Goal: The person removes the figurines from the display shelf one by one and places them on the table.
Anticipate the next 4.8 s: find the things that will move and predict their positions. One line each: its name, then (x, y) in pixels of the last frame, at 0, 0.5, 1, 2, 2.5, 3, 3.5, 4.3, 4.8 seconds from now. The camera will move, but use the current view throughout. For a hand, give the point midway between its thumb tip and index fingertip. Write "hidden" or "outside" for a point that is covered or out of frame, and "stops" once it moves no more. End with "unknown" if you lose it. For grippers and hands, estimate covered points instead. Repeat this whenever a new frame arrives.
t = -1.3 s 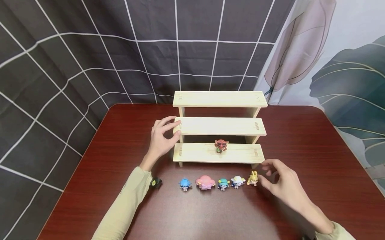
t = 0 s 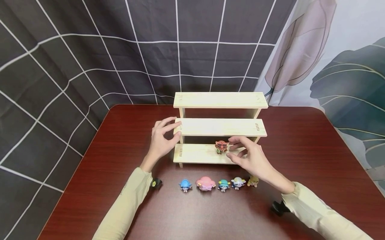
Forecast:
red cat-like figurine: (221, 147) (222, 146) (222, 147) (237, 150) (252, 156) (266, 161) (274, 167) (272, 176) (272, 177)
right hand: (232, 149) (226, 147) (224, 147) (238, 152) (256, 158) (270, 164) (278, 170) (276, 178) (275, 179)

